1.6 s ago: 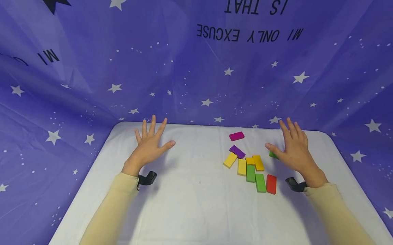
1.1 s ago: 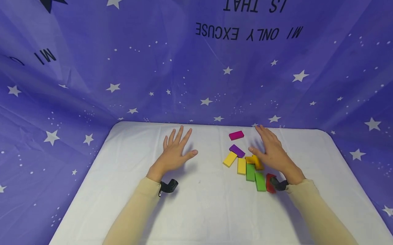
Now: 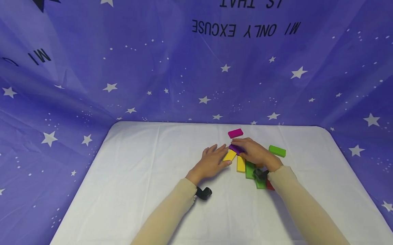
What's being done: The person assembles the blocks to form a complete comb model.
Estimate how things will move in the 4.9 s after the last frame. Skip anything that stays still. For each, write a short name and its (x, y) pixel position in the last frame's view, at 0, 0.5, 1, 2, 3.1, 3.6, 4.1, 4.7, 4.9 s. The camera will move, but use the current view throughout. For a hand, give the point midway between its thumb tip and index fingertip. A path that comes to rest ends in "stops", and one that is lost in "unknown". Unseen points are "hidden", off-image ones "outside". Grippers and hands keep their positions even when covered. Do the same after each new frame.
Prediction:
yellow rectangular block: (230, 156) (230, 158) (229, 157) (232, 160) (209, 150) (200, 147) stops
left hand: (230, 155) (230, 159) (231, 158) (234, 161) (210, 152) (200, 147) stops

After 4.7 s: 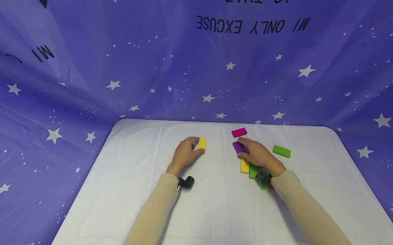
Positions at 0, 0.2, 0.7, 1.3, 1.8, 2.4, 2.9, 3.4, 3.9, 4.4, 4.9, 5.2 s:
purple rectangular block: (238, 148) (239, 148) (238, 148) (234, 142) (225, 135) (214, 130) (208, 129) (205, 129) stops
right hand: (238, 148) (237, 149) (237, 149) (232, 143) (222, 135) (212, 131) (206, 129) stops

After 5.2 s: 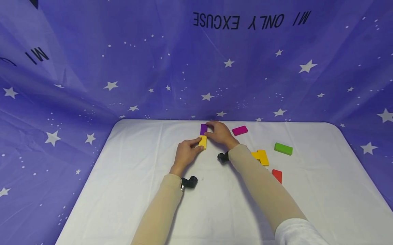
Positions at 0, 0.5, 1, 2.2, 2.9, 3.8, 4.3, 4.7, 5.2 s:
yellow rectangular block: (246, 163) (246, 163) (246, 163) (246, 163) (246, 163) (240, 160) (227, 158) (220, 157) (213, 158)
left hand: (201, 142) (202, 143) (199, 140) (201, 132) stops
right hand: (205, 128) (205, 128) (206, 127) (246, 161) (246, 164) (240, 162) (227, 160) (218, 159) (211, 160)

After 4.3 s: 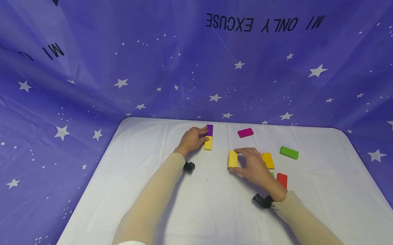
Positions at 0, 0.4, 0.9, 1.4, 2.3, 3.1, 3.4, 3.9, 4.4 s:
yellow rectangular block: (233, 159) (226, 159) (218, 159) (212, 160) (207, 158) stops
right hand: (232, 161) (224, 161) (216, 161) (210, 161) (205, 159) (207, 158) stops

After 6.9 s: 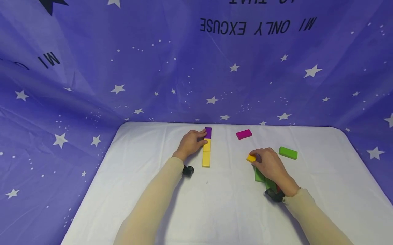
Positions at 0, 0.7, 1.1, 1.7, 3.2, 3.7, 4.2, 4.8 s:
small orange square block: (251, 158) (250, 158) (250, 158) (244, 156) (212, 171) (207, 173) stops
right hand: (252, 159) (250, 159) (249, 159) (243, 157) (211, 172) (205, 175) stops

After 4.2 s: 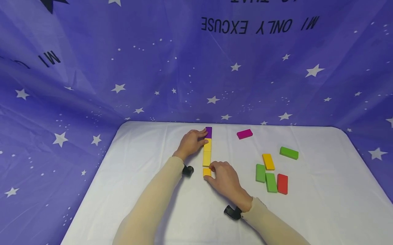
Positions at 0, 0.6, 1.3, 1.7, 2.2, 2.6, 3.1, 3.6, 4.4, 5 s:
orange rectangular block: (268, 161) (268, 161) (268, 161) (268, 161) (268, 161) (268, 161) (268, 161) (269, 162) (269, 158) (249, 165)
right hand: (207, 175) (206, 173) (206, 173) (216, 167) (246, 160) (263, 156) (266, 158) (267, 162) (267, 158) (248, 165)

